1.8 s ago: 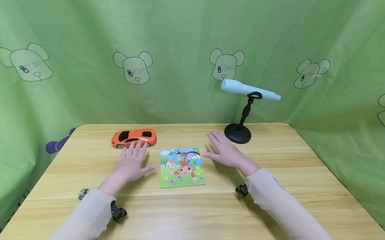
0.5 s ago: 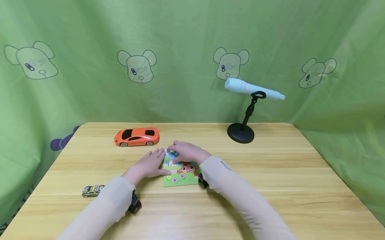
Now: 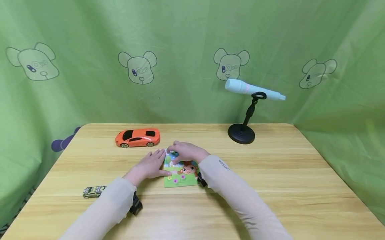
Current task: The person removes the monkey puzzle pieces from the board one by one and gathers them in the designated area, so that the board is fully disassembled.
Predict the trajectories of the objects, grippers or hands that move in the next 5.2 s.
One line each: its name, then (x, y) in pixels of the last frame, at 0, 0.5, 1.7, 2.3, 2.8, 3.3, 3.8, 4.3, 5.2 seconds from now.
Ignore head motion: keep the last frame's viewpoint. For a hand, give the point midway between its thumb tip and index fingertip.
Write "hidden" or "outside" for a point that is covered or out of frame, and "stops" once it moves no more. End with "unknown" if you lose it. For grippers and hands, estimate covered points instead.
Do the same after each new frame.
puzzle piece with cloud and leaves: (173, 156) (174, 153) (204, 149) (215, 153) stops
right hand: (179, 157) (179, 155) (215, 143) (226, 147) (226, 147) (223, 144) (205, 145) (191, 154) (189, 158)

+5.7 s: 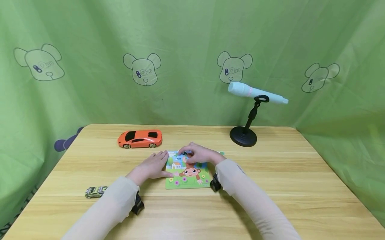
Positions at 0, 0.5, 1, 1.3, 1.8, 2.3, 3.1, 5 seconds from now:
puzzle piece with monkey tail: (185, 157) (186, 156) (194, 152) (220, 152) (240, 156) (244, 157) stops
right hand: (192, 157) (197, 152) (209, 146) (231, 147) (251, 151) (254, 152) (253, 150) (204, 162)

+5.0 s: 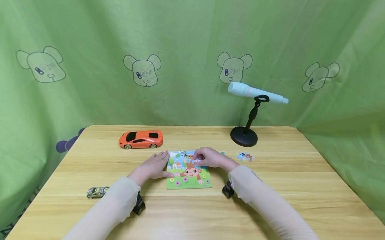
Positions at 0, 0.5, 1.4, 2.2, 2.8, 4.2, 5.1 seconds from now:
puzzle piece with dark branch: (199, 157) (200, 157) (200, 156) (224, 147) (263, 151) (273, 158) (273, 159)
right hand: (204, 162) (205, 162) (208, 152) (238, 143) (274, 143) (282, 149) (221, 146)

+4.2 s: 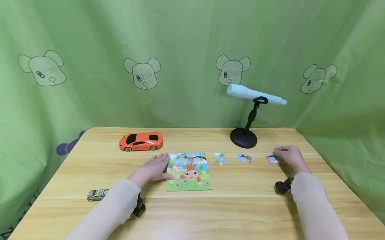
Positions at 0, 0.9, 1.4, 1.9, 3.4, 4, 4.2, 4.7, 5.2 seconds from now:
puzzle piece with house: (177, 169) (177, 169) (177, 169) (177, 169) (178, 167) (199, 164) (211, 167) (226, 175) (227, 178)
right hand: (282, 150) (221, 147) (197, 163) (189, 169) (191, 163) (212, 159) (223, 161) (237, 169) (238, 171)

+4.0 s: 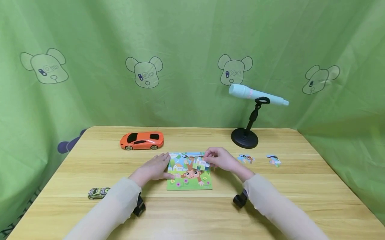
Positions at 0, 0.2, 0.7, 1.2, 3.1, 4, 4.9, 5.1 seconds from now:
puzzle piece with house: (200, 164) (212, 167) (226, 175) (227, 178) hidden hidden hidden hidden
right hand: (213, 159) (224, 161) (238, 169) (238, 171) (198, 167) (198, 166) (200, 160) (202, 158)

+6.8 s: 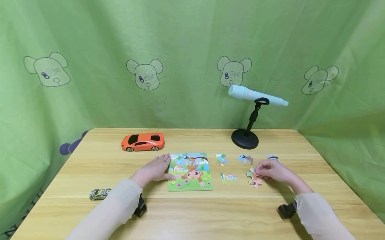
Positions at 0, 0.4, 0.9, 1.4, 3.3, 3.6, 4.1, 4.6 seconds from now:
right hand: (264, 172) (263, 172) (262, 171) (244, 162) (209, 168) (210, 168) (212, 172) (215, 171)

